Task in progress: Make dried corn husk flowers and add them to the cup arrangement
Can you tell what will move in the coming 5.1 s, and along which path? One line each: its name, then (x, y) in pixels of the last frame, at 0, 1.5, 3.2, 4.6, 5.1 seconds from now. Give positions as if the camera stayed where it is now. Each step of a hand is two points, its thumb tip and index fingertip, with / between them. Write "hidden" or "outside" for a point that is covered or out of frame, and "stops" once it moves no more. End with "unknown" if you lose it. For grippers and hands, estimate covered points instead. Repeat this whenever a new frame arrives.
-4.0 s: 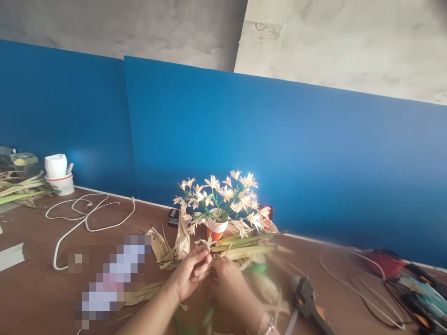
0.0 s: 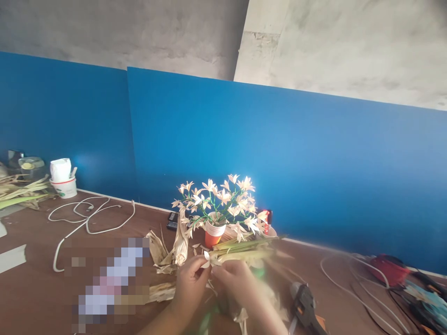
small corn husk flower: (209, 261) (215, 265) (199, 241) (207, 251) (213, 262)
left hand: (207, 264)/(212, 265) (216, 266)/(219, 269) (205, 243)/(201, 249) (207, 254)/(206, 260) (209, 262)/(212, 270)
right hand: (214, 269)/(219, 289) (223, 260)/(226, 270) unknown

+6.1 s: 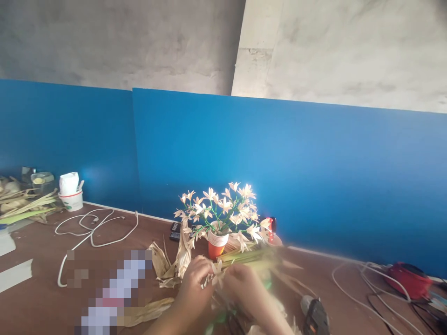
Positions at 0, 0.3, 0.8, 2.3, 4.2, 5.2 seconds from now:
small corn husk flower: (217, 273) (220, 267) (218, 277) (206, 285) hidden hidden
broad pale green corn husk: (248, 262) (248, 262) (248, 262) (248, 262) (256, 266) (262, 265)
left hand: (219, 274)/(219, 282) (218, 268)/(216, 276) (221, 278)/(222, 291) (195, 261)/(199, 265) (234, 268)/(238, 273) (263, 270)/(252, 271)

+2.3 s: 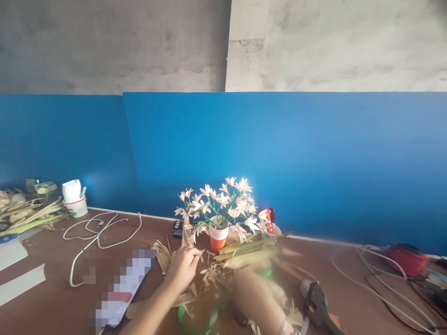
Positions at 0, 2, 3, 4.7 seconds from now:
broad pale green corn husk: (250, 257) (256, 254) (262, 253) (269, 256)
left hand: (197, 254)/(201, 258) (235, 258)/(239, 262) (261, 257)/(251, 259) (257, 260)/(256, 264)

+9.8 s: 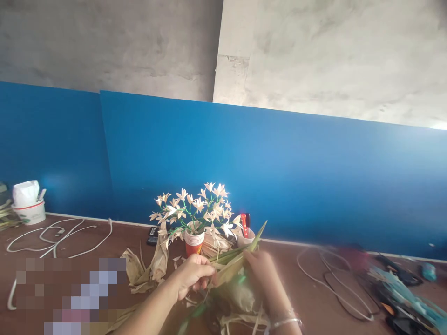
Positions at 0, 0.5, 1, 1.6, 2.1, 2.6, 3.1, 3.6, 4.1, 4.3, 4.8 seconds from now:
broad pale green corn husk: (236, 262) (219, 261) stops
thin corn husk strip: (212, 268) (201, 268) (193, 267) (184, 269) (194, 269) (193, 269) stops
left hand: (217, 271)/(214, 277) (204, 283)/(206, 288) (194, 266)/(190, 294) (189, 284)/(182, 292) (185, 284)/(191, 289) (187, 275)/(195, 278) (188, 272)/(195, 276) (185, 270)/(186, 272) (187, 264)/(181, 271) (186, 257)/(179, 272) (185, 258)/(180, 268)
right hand: (248, 252)/(248, 268) (198, 271)/(199, 282) (187, 267)/(193, 280) (186, 277)/(182, 285) (189, 272)/(192, 285) (198, 279)/(193, 280) (194, 271)/(193, 278) (192, 279)/(186, 271) (195, 275)/(189, 275) (199, 276)/(192, 272) (198, 271)/(193, 274)

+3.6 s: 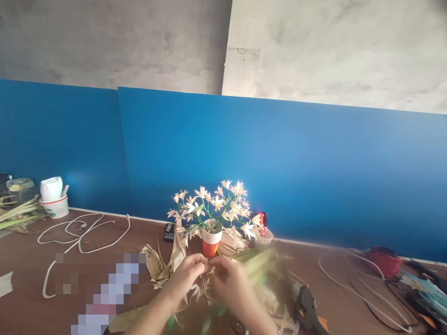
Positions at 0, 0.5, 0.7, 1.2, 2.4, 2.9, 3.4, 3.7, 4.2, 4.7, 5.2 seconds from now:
thin corn husk strip: (210, 264) (210, 268) (212, 269) (211, 266) (211, 271) (212, 270) (213, 262) (213, 265) (217, 270) (218, 274) (205, 263)
left hand: (207, 268)/(208, 270) (208, 262)/(202, 269) (207, 256)/(200, 270) (206, 256)/(201, 266) (206, 275)/(211, 281) (205, 270)/(209, 275) (213, 258)/(215, 262) (215, 259)/(210, 272) (222, 278)/(223, 285) (227, 281)/(227, 283) (207, 254)/(209, 255)
right hand: (214, 277)/(206, 269) (216, 274)/(209, 274) (220, 274)/(212, 271) (219, 270)/(214, 272) (218, 273)/(213, 280) (220, 268)/(214, 273) (211, 273)/(210, 277) (216, 272)/(214, 274) (221, 265)/(222, 274) (217, 267)/(222, 276) (233, 311)/(229, 305)

